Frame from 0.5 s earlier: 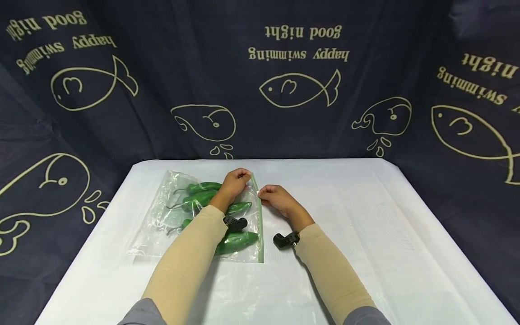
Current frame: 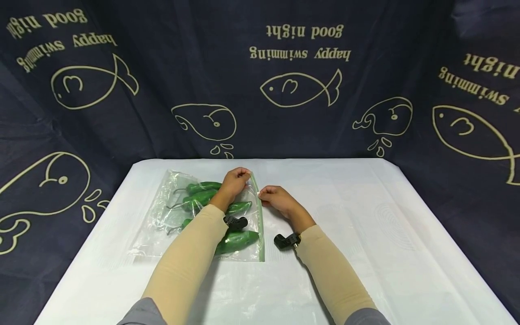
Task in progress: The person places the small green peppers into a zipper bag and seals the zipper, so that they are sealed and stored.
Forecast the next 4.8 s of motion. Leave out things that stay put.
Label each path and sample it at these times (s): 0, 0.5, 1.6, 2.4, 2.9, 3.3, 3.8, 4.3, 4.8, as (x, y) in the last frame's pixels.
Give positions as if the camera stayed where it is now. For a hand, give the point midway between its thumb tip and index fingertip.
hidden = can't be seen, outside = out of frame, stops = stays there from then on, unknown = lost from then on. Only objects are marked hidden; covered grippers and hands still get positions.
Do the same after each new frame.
right hand: (259, 198) (259, 200) (259, 204) (260, 207) (260, 211) (260, 213) (260, 215) (261, 219) (262, 222)

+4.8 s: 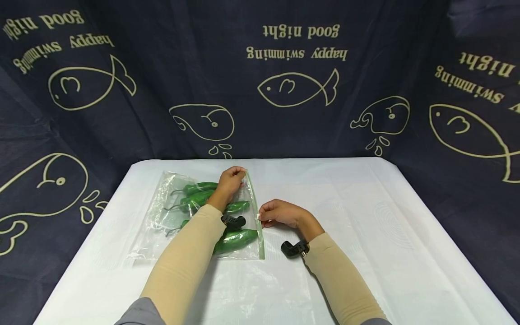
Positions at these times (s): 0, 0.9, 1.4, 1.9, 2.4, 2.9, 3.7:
right hand: (260, 222) (260, 227) (261, 228) (261, 233) (262, 237) (263, 243) (265, 249)

